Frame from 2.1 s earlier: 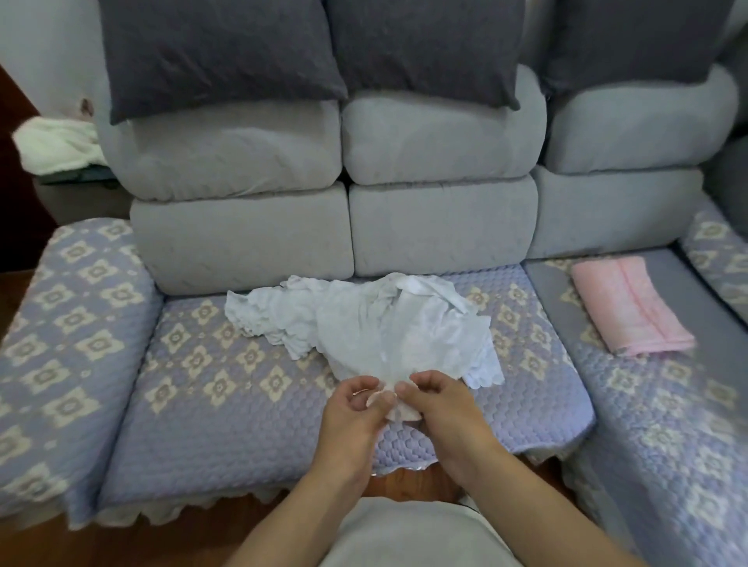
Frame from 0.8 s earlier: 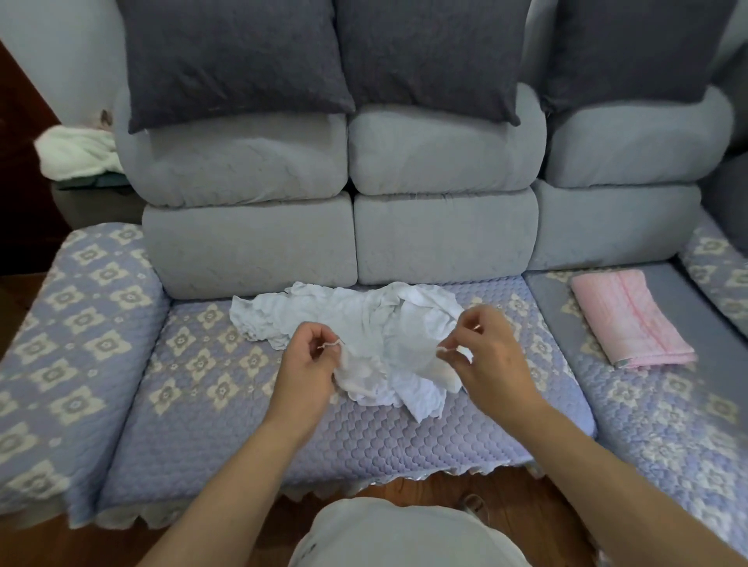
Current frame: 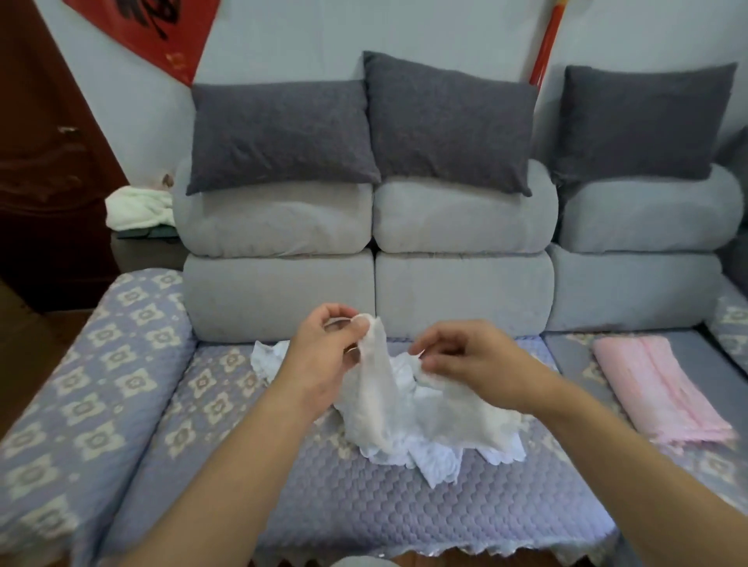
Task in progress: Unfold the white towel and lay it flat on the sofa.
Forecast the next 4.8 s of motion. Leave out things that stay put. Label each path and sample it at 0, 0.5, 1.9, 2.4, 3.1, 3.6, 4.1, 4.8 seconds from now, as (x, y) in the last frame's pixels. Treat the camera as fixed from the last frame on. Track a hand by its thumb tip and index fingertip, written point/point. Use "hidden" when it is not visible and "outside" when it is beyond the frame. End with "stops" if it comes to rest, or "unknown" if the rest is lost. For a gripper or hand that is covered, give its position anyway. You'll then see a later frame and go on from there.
white lace towel with scalloped edges: (409, 415) (410, 430) (450, 401) (480, 316) (500, 286) (463, 281) (465, 285) (459, 291)
left hand: (364, 323)/(357, 317) (381, 367)/(389, 362) (382, 362)/(367, 382) (334, 223)/(353, 217) (425, 98)/(457, 88) (410, 94)/(437, 80) (335, 108)/(359, 89) (396, 92)/(420, 70)
right hand: (424, 358)/(414, 353) (385, 370)/(379, 373) (386, 411)/(370, 409) (480, 290)/(469, 298) (504, 283)/(497, 232) (444, 327)/(444, 316) (501, 283)/(491, 286) (460, 323)/(452, 304)

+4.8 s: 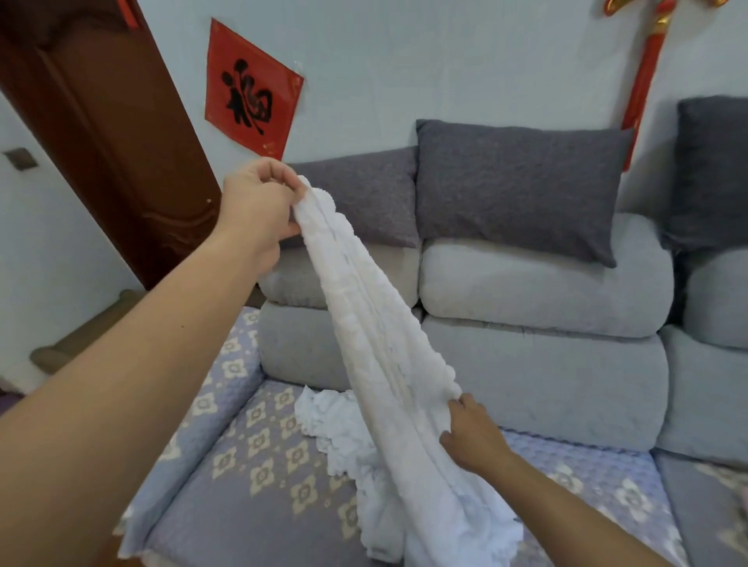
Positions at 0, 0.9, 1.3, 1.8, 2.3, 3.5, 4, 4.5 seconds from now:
white lace towel with scalloped edges: (403, 403) (407, 395) (393, 411) (374, 386) (357, 385) (298, 352) (311, 390) (324, 427)
left hand: (297, 204)/(301, 187) (271, 205)/(266, 197) (294, 207)/(289, 198) (279, 198)/(273, 188) (224, 191)/(222, 181) (37, 262)/(45, 250) unknown
right hand: (448, 430)/(450, 403) (490, 332)/(495, 340) (447, 417)/(429, 404) (401, 411)/(406, 391) (405, 386)/(407, 395) (313, 247)/(327, 262) unknown

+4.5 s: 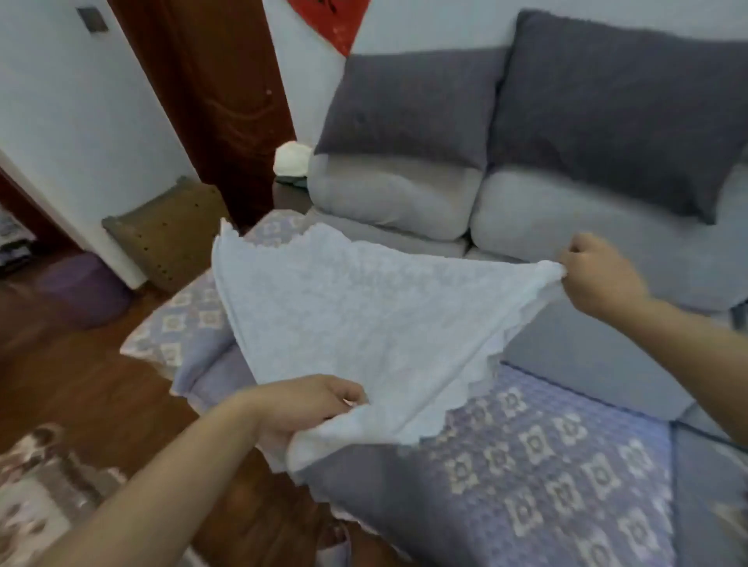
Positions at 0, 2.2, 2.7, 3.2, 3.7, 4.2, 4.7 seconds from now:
white lace towel with scalloped edges: (374, 327) (462, 439) hidden outside outside outside outside
left hand: (354, 417)/(362, 424) (398, 347)/(391, 343) unknown
right hand: (570, 275)/(570, 278) outside unknown

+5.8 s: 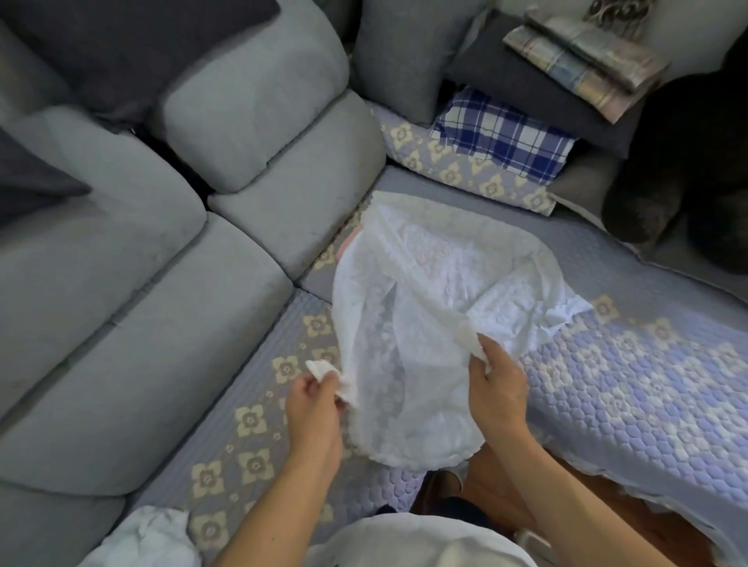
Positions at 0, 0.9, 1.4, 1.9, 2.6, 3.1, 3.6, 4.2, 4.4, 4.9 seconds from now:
white lace towel with scalloped edges: (432, 310) (453, 306) (460, 305) (475, 307) (480, 293) (488, 287) (487, 289) (471, 282) (473, 281) (456, 287)
left hand: (333, 374)/(334, 370) (396, 371)/(400, 403) (370, 311)/(380, 320) (356, 210)/(365, 215) (363, 139)/(375, 143) (378, 120)/(391, 121) (370, 103)/(382, 104) (223, 171)/(233, 168) (219, 213)/(228, 206) (211, 246)/(215, 242)
right hand: (478, 353)/(470, 341) (404, 405)/(411, 403) (443, 366)/(450, 368) (474, 362)/(469, 343) (454, 356)/(443, 350) (440, 340)/(423, 320) (393, 315)/(404, 293) (461, 339)/(462, 340) (491, 350)/(460, 327) (468, 354)/(464, 359)

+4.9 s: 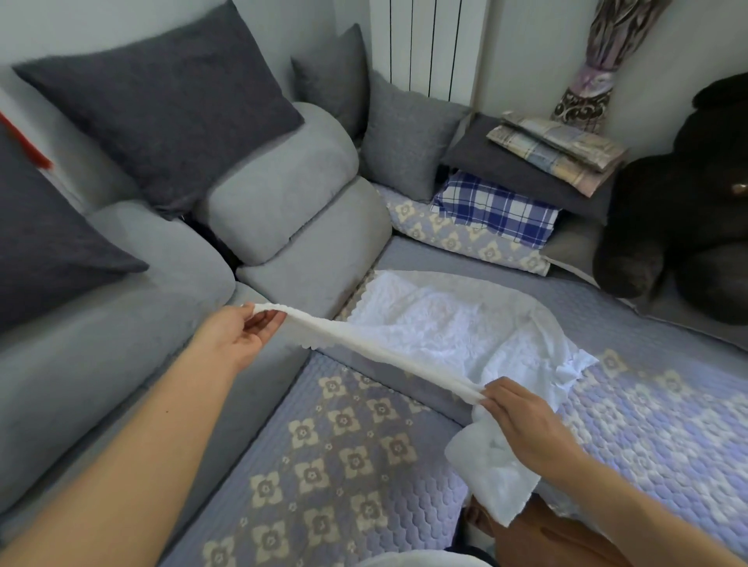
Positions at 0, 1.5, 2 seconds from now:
left hand: (257, 310)/(262, 306) (251, 341)/(262, 345) (434, 411)/(418, 410)
right hand: (483, 400)/(480, 406) (509, 382)/(501, 378) (434, 409)/(433, 426)

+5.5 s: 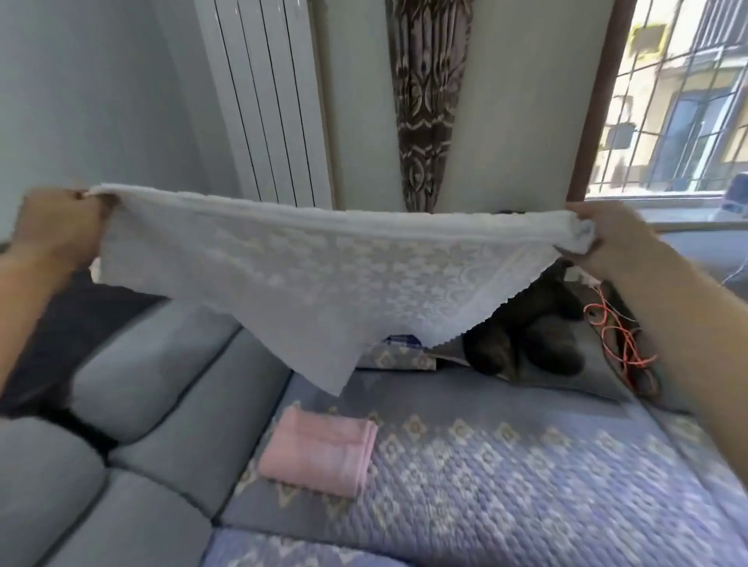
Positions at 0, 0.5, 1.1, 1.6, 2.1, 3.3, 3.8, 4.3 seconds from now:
white lace towel with scalloped edges: (351, 275) (347, 529) outside (336, 563) (364, 470) (379, 450) (382, 455) (382, 488)
right hand: (569, 205)/(562, 195) (564, 518)/(567, 508) outside outside (483, 446)/(481, 451) (441, 372)/(436, 378) (446, 405)/(447, 408) (483, 463)/(489, 473)

